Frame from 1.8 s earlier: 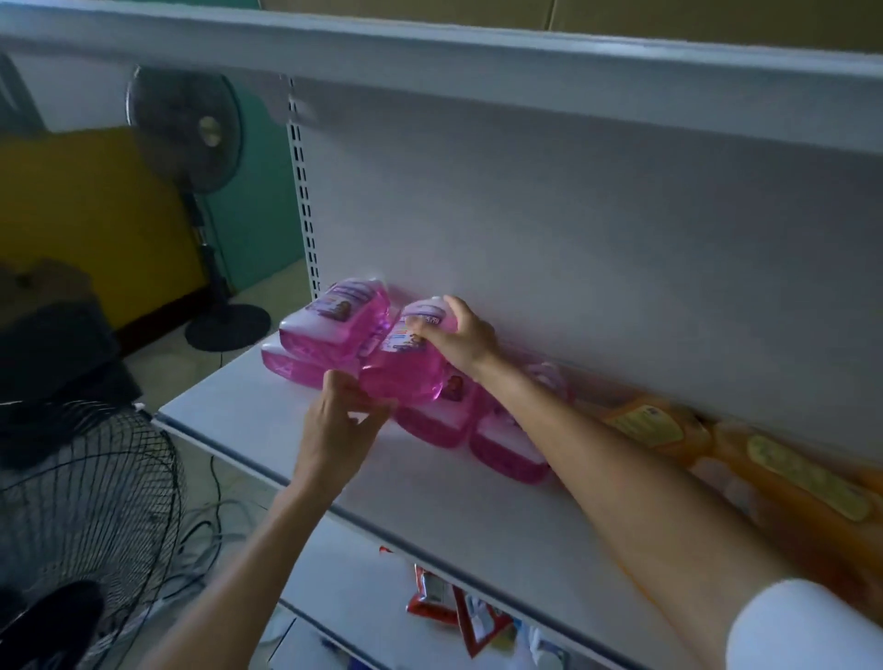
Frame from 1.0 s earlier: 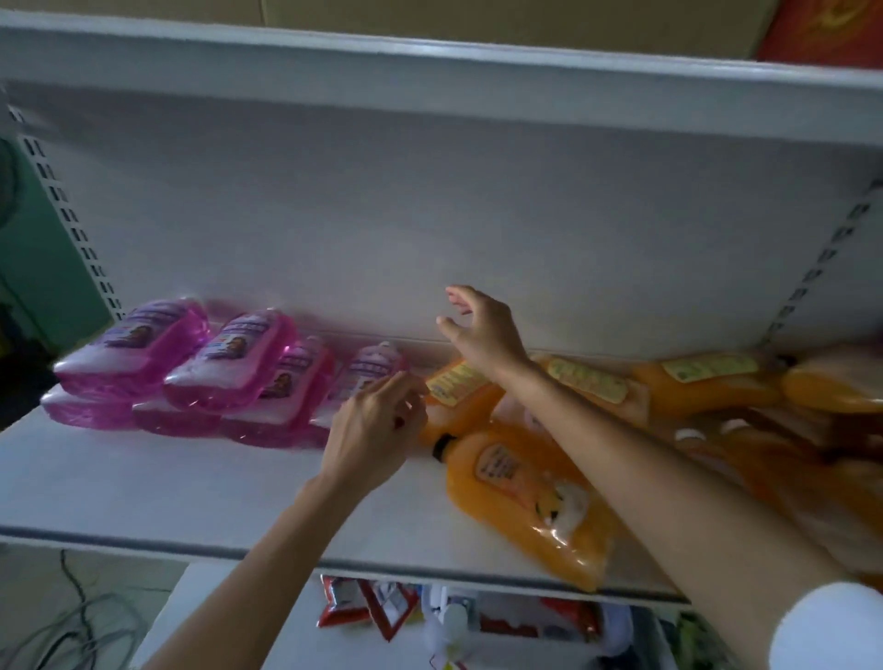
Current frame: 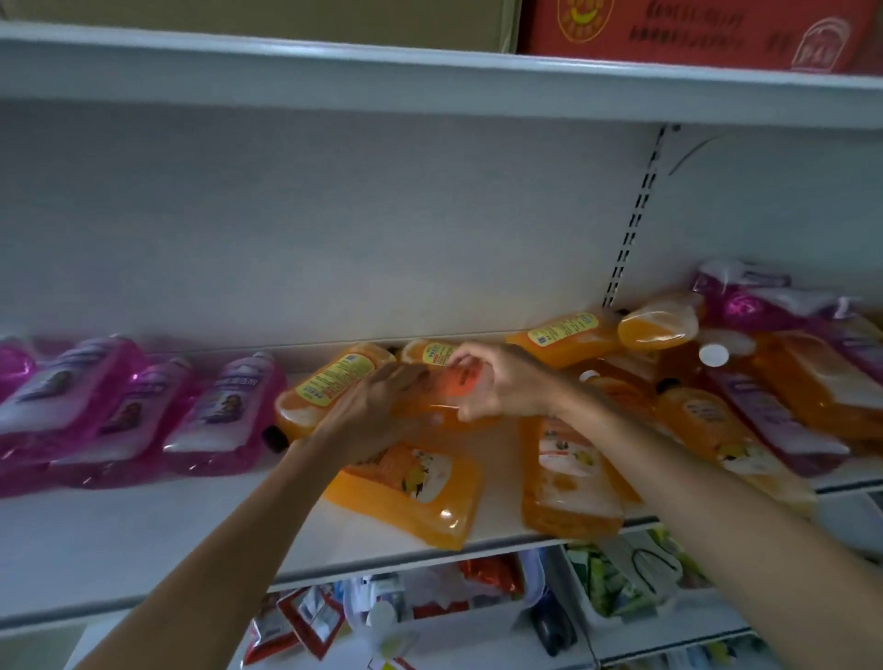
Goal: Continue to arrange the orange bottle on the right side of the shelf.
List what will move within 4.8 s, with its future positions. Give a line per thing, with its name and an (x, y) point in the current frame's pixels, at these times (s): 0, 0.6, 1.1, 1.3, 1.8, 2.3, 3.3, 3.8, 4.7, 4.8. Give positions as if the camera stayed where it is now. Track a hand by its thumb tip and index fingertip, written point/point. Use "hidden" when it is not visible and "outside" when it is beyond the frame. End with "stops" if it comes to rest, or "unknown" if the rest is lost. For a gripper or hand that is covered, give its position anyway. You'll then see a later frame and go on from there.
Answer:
orange bottle with white cap: (444, 387) (685, 313) outside outside outside outside outside stops
pink bottle with white cap: (858, 345) (858, 345) (858, 345) (858, 345) (858, 345) (858, 345) (858, 345) (880, 369) outside outside
left hand: (438, 418)/(430, 357) (677, 316)/(650, 318) outside outside outside outside outside outside outside outside
right hand: (449, 414)/(440, 362) (679, 337)/(720, 261) outside outside outside outside outside outside/(849, 339) outside outside

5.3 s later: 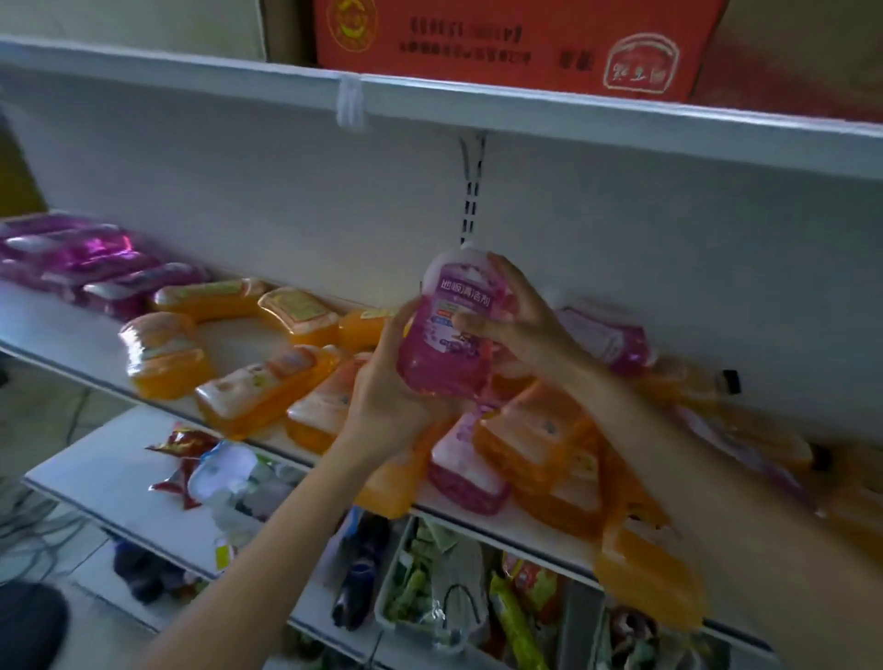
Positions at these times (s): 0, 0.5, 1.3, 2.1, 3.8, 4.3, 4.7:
pink bottle with white cap: (453, 325) (179, 281) (109, 253) stops
orange bottle with white cap: (262, 390) (262, 390) (262, 390) (262, 390) (660, 502) outside outside
left hand: (481, 402)/(422, 302) (165, 335)/(138, 253) (85, 272)/(57, 242) (113, 303)/(136, 304) (583, 582)/(610, 431) unknown
right hand: (454, 322)/(467, 259) (152, 272)/(194, 214) (88, 242)/(152, 221) (180, 273)/(204, 270) (646, 437)/(712, 424) outside outside

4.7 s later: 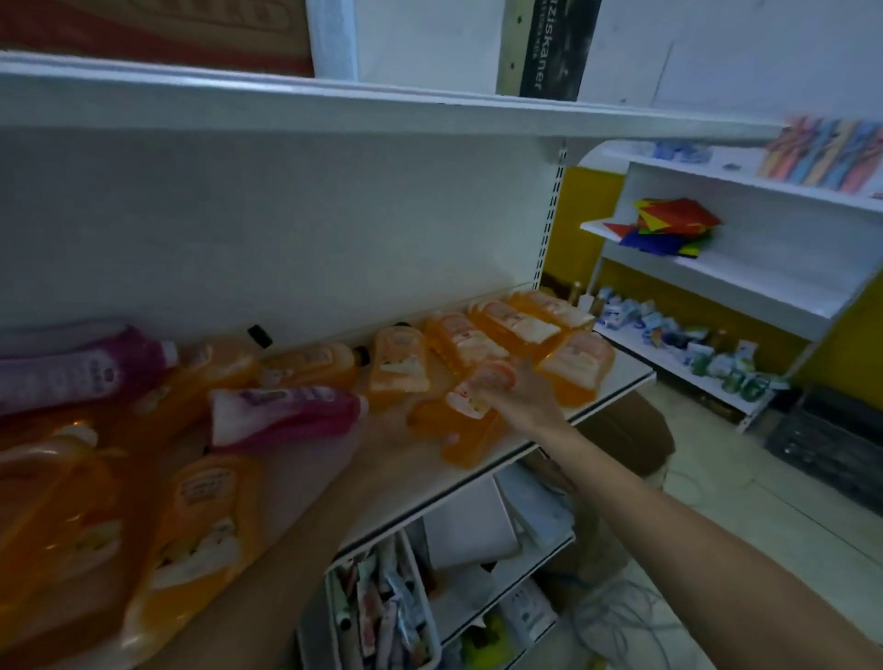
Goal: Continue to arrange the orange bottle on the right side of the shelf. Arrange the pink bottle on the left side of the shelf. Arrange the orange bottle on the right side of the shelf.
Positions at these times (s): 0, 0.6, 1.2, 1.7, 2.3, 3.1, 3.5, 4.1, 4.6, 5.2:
orange bottle with white cap: (466, 412) (480, 396) (480, 396) (480, 396) hidden hidden hidden hidden hidden hidden
pink bottle with white cap: (283, 417) (283, 417) (225, 406) outside hidden hidden hidden hidden hidden hidden
right hand: (457, 382)/(486, 361) (358, 412)/(350, 381) (261, 425)/(231, 371) outside unknown

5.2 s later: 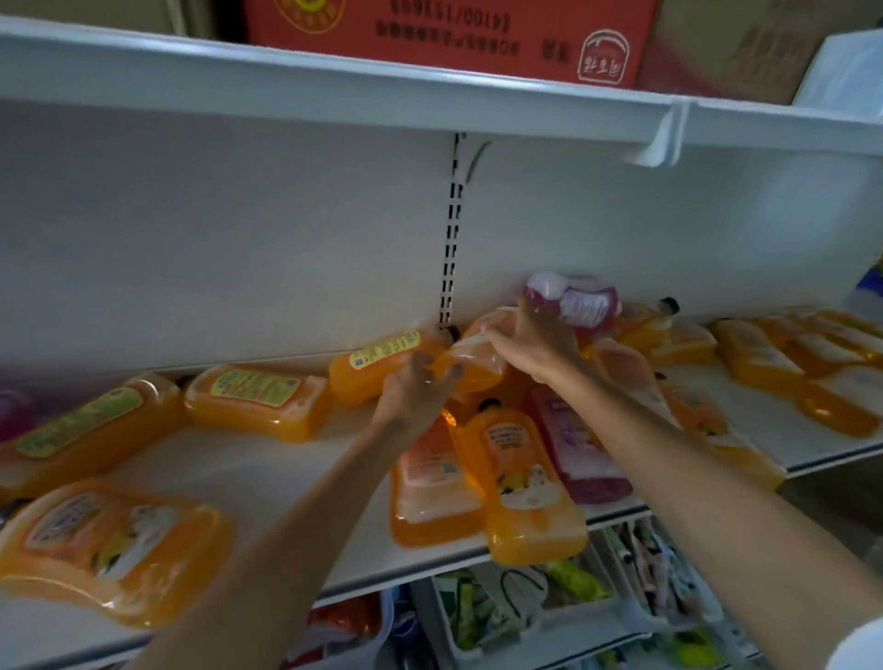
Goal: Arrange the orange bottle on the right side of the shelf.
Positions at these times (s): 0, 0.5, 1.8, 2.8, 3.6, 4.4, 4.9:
orange bottle with black cap: (479, 352) (495, 320) (251, 479) (225, 506) stops
orange bottle with black cap: (113, 546) (113, 546) (121, 553) (59, 579) (40, 578) (72, 555) (84, 475)
orange bottle with black cap: (258, 399) (258, 399) (258, 399) (229, 399) (239, 418) (309, 484) (306, 481)
orange bottle with black cap: (86, 434) (86, 434) (86, 434) (86, 434) (86, 434) (86, 434) (108, 424)
left hand: (464, 360)/(437, 356) (509, 362)/(489, 361) (199, 530)/(143, 474) (187, 487)/(187, 441) (282, 465)/(233, 383) (187, 526)/(172, 463) (103, 494)/(74, 418)
right hand: (481, 322)/(519, 294) (479, 325)/(491, 269) (223, 453)/(211, 402) (265, 423)/(250, 375) (242, 368)/(302, 297) (312, 409)/(312, 386) (302, 409)/(309, 403)

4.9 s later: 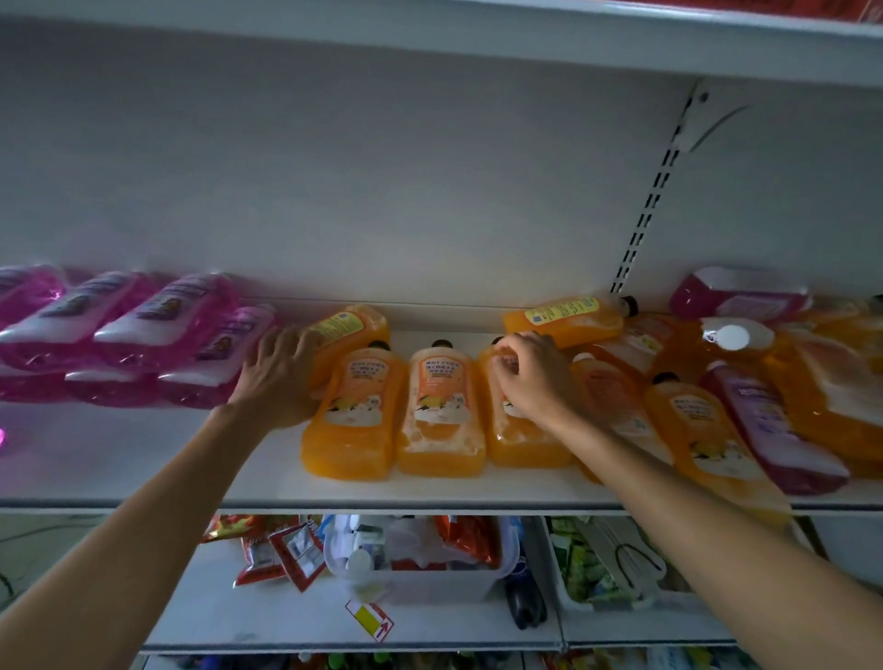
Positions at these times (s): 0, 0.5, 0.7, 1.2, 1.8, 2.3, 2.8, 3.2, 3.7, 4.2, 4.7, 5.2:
orange bottle with black cap: (524, 407) (519, 425) (519, 425) (519, 425) (513, 404) (505, 402) (501, 397) stops
orange bottle with black cap: (335, 338) (303, 331) (324, 311) (410, 337) (403, 388) (409, 355) (411, 343) stops
orange bottle with white cap: (618, 407) (618, 407) (618, 407) (618, 407) (618, 407) (618, 407) (606, 424) (655, 395) outside outside outside outside
left hand: (337, 392)/(318, 330) (306, 314)/(269, 272) (330, 295)/(280, 231) (437, 429)/(371, 311) (417, 439)/(366, 354) (422, 433)/(398, 325) (519, 402)/(518, 363) (607, 416)/(585, 374) outside outside outside outside
right hand: (495, 350)/(497, 347) (434, 325)/(429, 275) (330, 359)/(328, 248) (385, 298)/(431, 245) (480, 372)/(512, 355) (463, 362)/(477, 362) (565, 402)/(581, 366) (608, 339)/(632, 292) outside outside outside outside

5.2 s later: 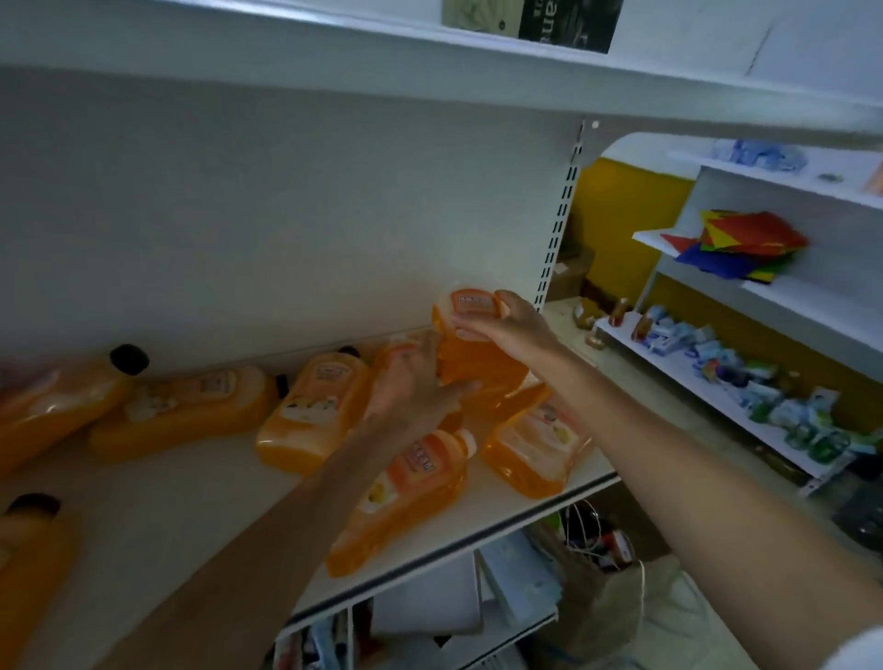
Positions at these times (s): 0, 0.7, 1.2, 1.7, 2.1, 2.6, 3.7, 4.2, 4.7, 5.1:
orange bottle with white cap: outside outside outside outside outside (35, 422) (372, 359) (347, 360) (309, 377) (334, 398)
orange bottle with black cap: (315, 410) (315, 410) (315, 410) (315, 410) (315, 410) (315, 410) (321, 404) (250, 463) (158, 539) (158, 518)
left hand: (482, 374)/(451, 337) (343, 403)/(338, 371) (8, 590)/(8, 554) outside outside outside/(33, 414) (342, 408)/(337, 391) unknown
right hand: (441, 312)/(473, 302) (382, 311)/(384, 282) (131, 461)/(137, 416) outside outside (93, 329)/(149, 283) (346, 331)/(361, 279) (321, 335)/(342, 283) (278, 348)/(293, 290) (295, 363)/(316, 346)

